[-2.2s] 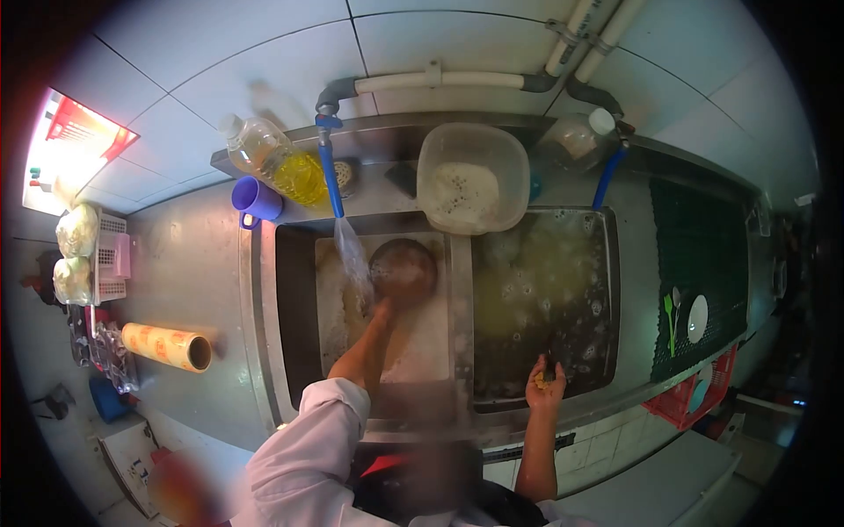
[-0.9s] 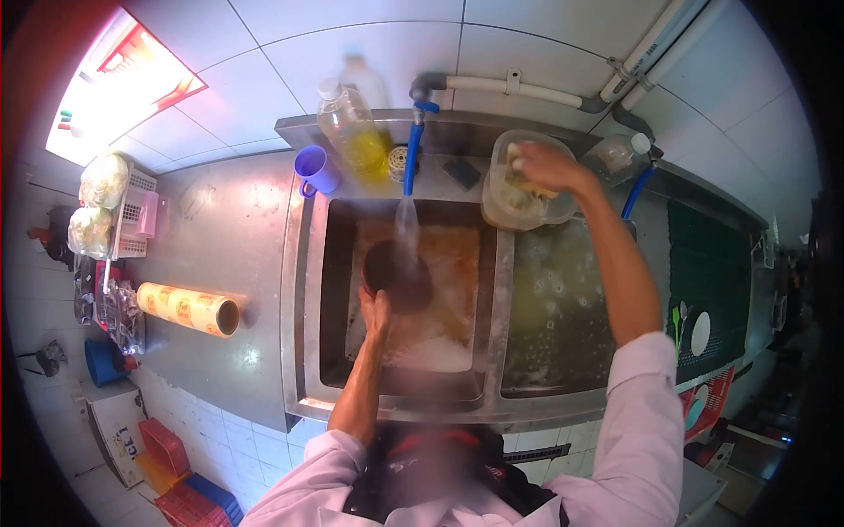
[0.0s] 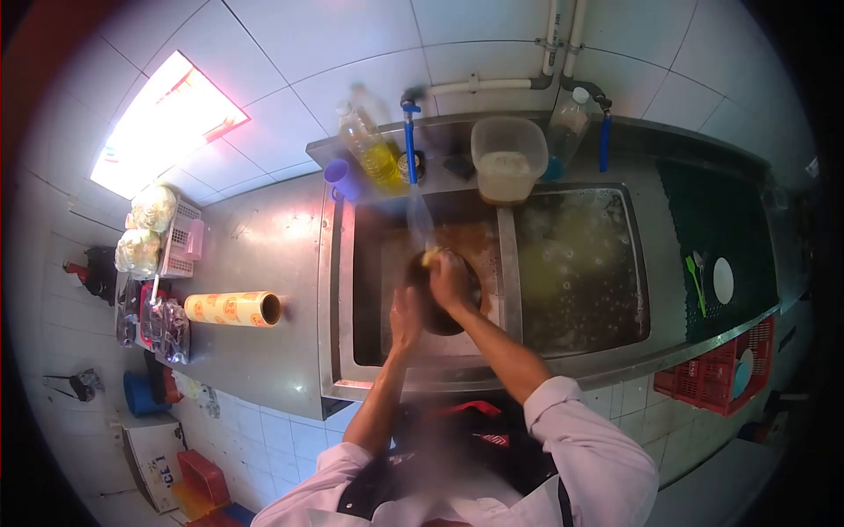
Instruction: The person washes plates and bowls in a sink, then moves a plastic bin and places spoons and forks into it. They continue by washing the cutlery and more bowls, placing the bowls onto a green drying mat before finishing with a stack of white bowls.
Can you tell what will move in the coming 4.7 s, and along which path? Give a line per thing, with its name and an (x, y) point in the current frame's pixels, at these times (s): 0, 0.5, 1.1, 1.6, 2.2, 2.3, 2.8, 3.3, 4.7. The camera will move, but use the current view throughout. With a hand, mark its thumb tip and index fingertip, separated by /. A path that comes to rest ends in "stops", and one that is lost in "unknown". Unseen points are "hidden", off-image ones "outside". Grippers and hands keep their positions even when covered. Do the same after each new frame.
brown bowl: (443, 291) (430, 287) (442, 281) (428, 284) (424, 275) (422, 264) (515, 285) hidden hidden
yellow-green sponge: (431, 257) (435, 256) (447, 251) (459, 245) (448, 267) (457, 278) (497, 325) (565, 321) (511, 166)
left hand: (410, 288)/(405, 279) (398, 288)/(394, 280) (401, 277)/(405, 276) (392, 286)/(401, 280) (409, 275)/(427, 279) (408, 270)/(418, 267) (491, 291)/(481, 284) (418, 225)/(421, 223) (425, 221)/(432, 216)
right hand: (429, 266)/(430, 263) (441, 261)/(441, 257) (418, 286)/(413, 284) (471, 250)/(462, 239) (461, 275)/(446, 260) (460, 289)/(445, 274) (518, 313)/(506, 303) (576, 309)/(568, 303) (404, 237)/(401, 235)

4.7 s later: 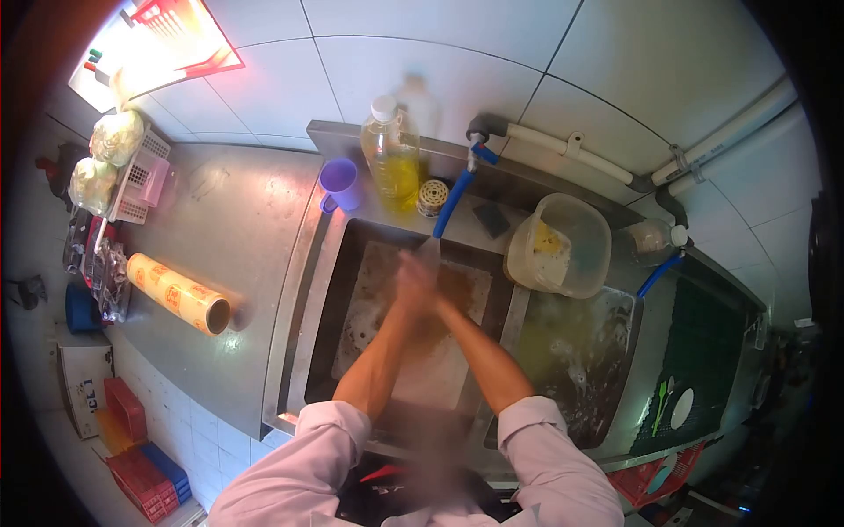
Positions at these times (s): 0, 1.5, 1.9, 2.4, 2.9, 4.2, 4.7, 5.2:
red plastic bin: hidden hidden hidden hidden (197, 374) (223, 348) (193, 418) outside
left hand: (427, 264)/(437, 259) (342, 395)/(339, 392) (343, 396)/(338, 394) (292, 441)/(290, 432) (255, 499)/(253, 494) (216, 338)/(214, 332) (196, 414)/(201, 411) (197, 423)/(195, 416)
right hand: (396, 278)/(393, 271) (559, 292)/(504, 288) (392, 453)/(395, 440) (361, 429)/(371, 414) (328, 451)/(333, 446) (271, 364)/(281, 354) (247, 457)/(254, 451) outside

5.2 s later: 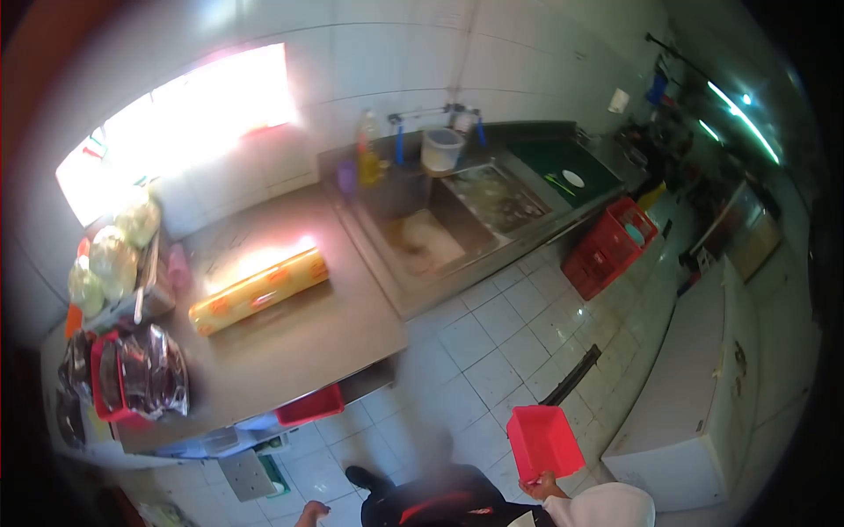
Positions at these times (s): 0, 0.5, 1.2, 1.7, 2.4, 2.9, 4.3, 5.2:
red plastic bin: (545, 443) (565, 405) (565, 190) (521, 156) stops
bunch of green spoon, metal spoon and fork: (559, 184) (559, 184) (559, 184) (559, 184) (555, 184) (514, 156) (504, 156) (504, 156)
left hand: (333, 515)/(324, 513) (394, 467)/(386, 467) (432, 376)/(427, 379) (451, 316)/(446, 319) (505, 310)/(500, 315) (510, 296)/(505, 299) (580, 193)/(579, 196) (592, 225)/(580, 204)
right hand: (541, 470)/(526, 474) (549, 430)/(541, 429) (568, 219)/(563, 222) (536, 170)/(534, 176) (555, 186)/(558, 185) (514, 156)/(509, 156) (619, 319)/(617, 318) (646, 274)/(644, 276)

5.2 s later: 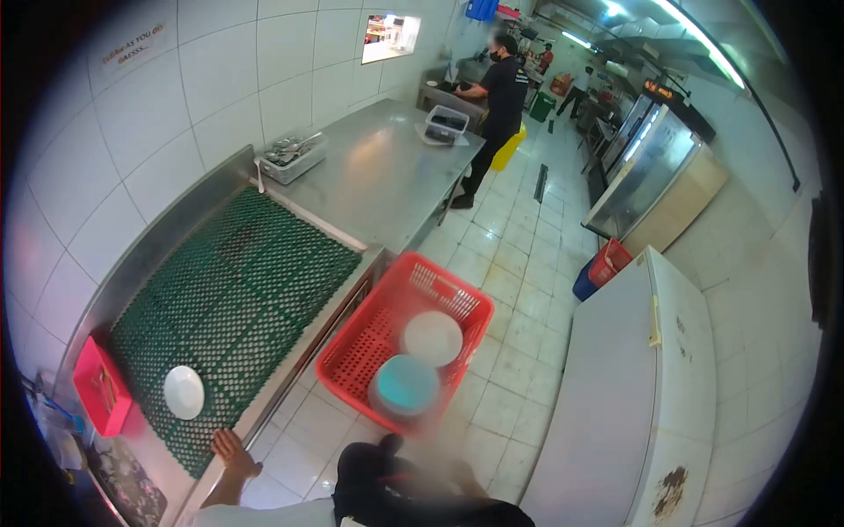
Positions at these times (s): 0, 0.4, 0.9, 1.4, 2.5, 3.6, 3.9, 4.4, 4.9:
clear plastic tub of cutlery: (293, 155) (293, 155) (293, 155) (293, 155) (293, 155) (286, 155) (288, 155) (334, 161) (412, 185)
left hand: (264, 464)/(223, 432) (269, 449)/(229, 434) (443, 483)/(439, 485) (487, 386)/(484, 387) (473, 258)/(473, 261) (254, 183)/(245, 186) (285, 155)/(271, 159) (302, 168)/(296, 177) (384, 188)/(379, 200)
right hand: (446, 466)/(446, 462) (512, 471)/(513, 469) (583, 369)/(582, 369) (538, 299)/(534, 298) (483, 189)/(483, 193) (316, 144)/(316, 146) (317, 149)/(315, 151) (370, 165)/(369, 167) (442, 181)/(437, 181)

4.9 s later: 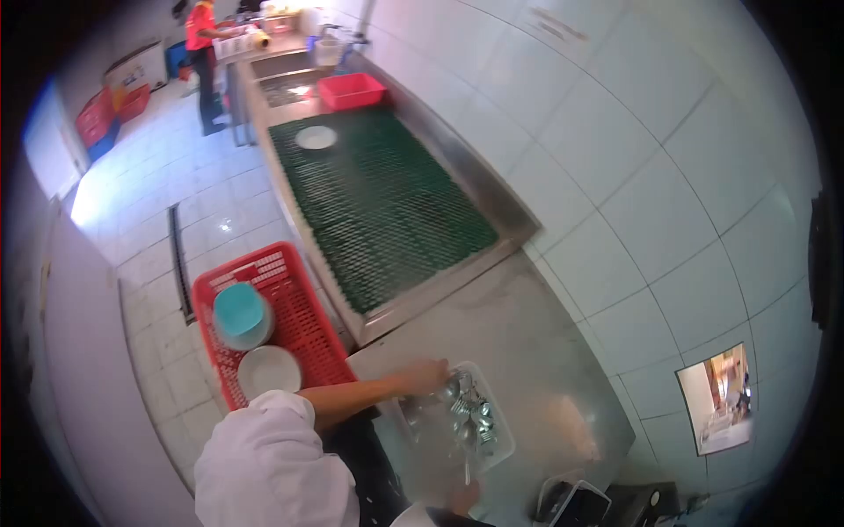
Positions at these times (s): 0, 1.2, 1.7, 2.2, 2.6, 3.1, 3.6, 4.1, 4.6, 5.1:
clear plastic tub of cutlery: (451, 422) (105, 345) (100, 250) (118, 176) (167, 106) (227, 66) (277, 65) (288, 90) (302, 83) (302, 83)
left hand: (451, 376)/(440, 371) (77, 325)/(79, 334) (74, 253)/(73, 264) (94, 183)/(91, 193) (149, 104)/(145, 111) (215, 59)/(211, 64) (276, 56)/(272, 58) (287, 79)/(284, 83) (312, 42)/(314, 42) (332, 27)/(334, 28)
right hand: (455, 478)/(464, 477) (135, 378)/(140, 367) (125, 262)/(131, 261) (142, 178)/(145, 178) (181, 114)/(186, 114) (235, 78)/(238, 78) (271, 76)/(272, 76) (283, 99)/(285, 100) (280, 87)/(285, 87) (267, 77)/(269, 78)

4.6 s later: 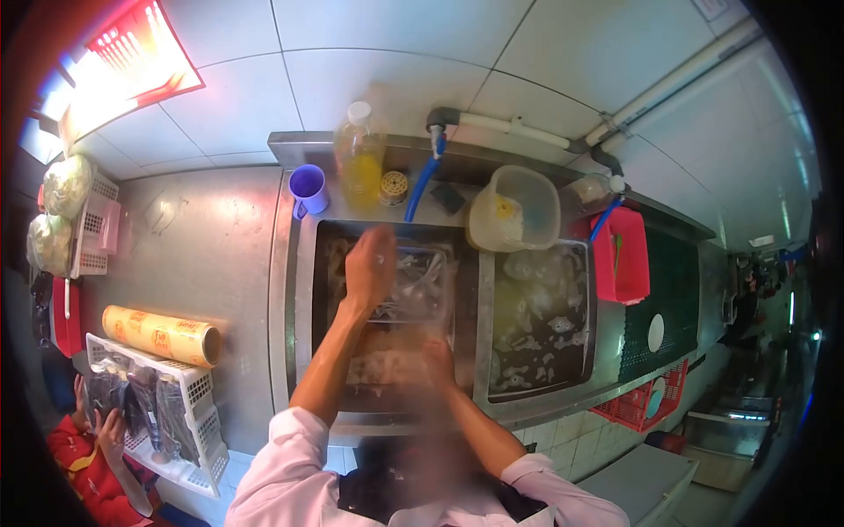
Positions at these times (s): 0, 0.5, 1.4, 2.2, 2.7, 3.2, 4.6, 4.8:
brown bowl: hidden hidden hidden (533, 353) (566, 334) (609, 332) (685, 335) (685, 335)
brown bowl: hidden hidden hidden (532, 363) (551, 344) (552, 339) (661, 351) (660, 357)
left hand: (391, 243)/(388, 232) (456, 159)/(458, 151) (534, 361)/(538, 346) (532, 348)/(518, 334) (556, 339)/(552, 323) (555, 334)/(547, 323) (652, 362)/(665, 359) (652, 373)/(664, 365)
right hand: (426, 350)/(429, 339) (509, 405)/(511, 400) (553, 330)/(555, 318) (549, 347)/(548, 338) (600, 345)/(603, 330) (626, 331)/(626, 319) (680, 355)/(687, 342) (682, 359)/(687, 351)

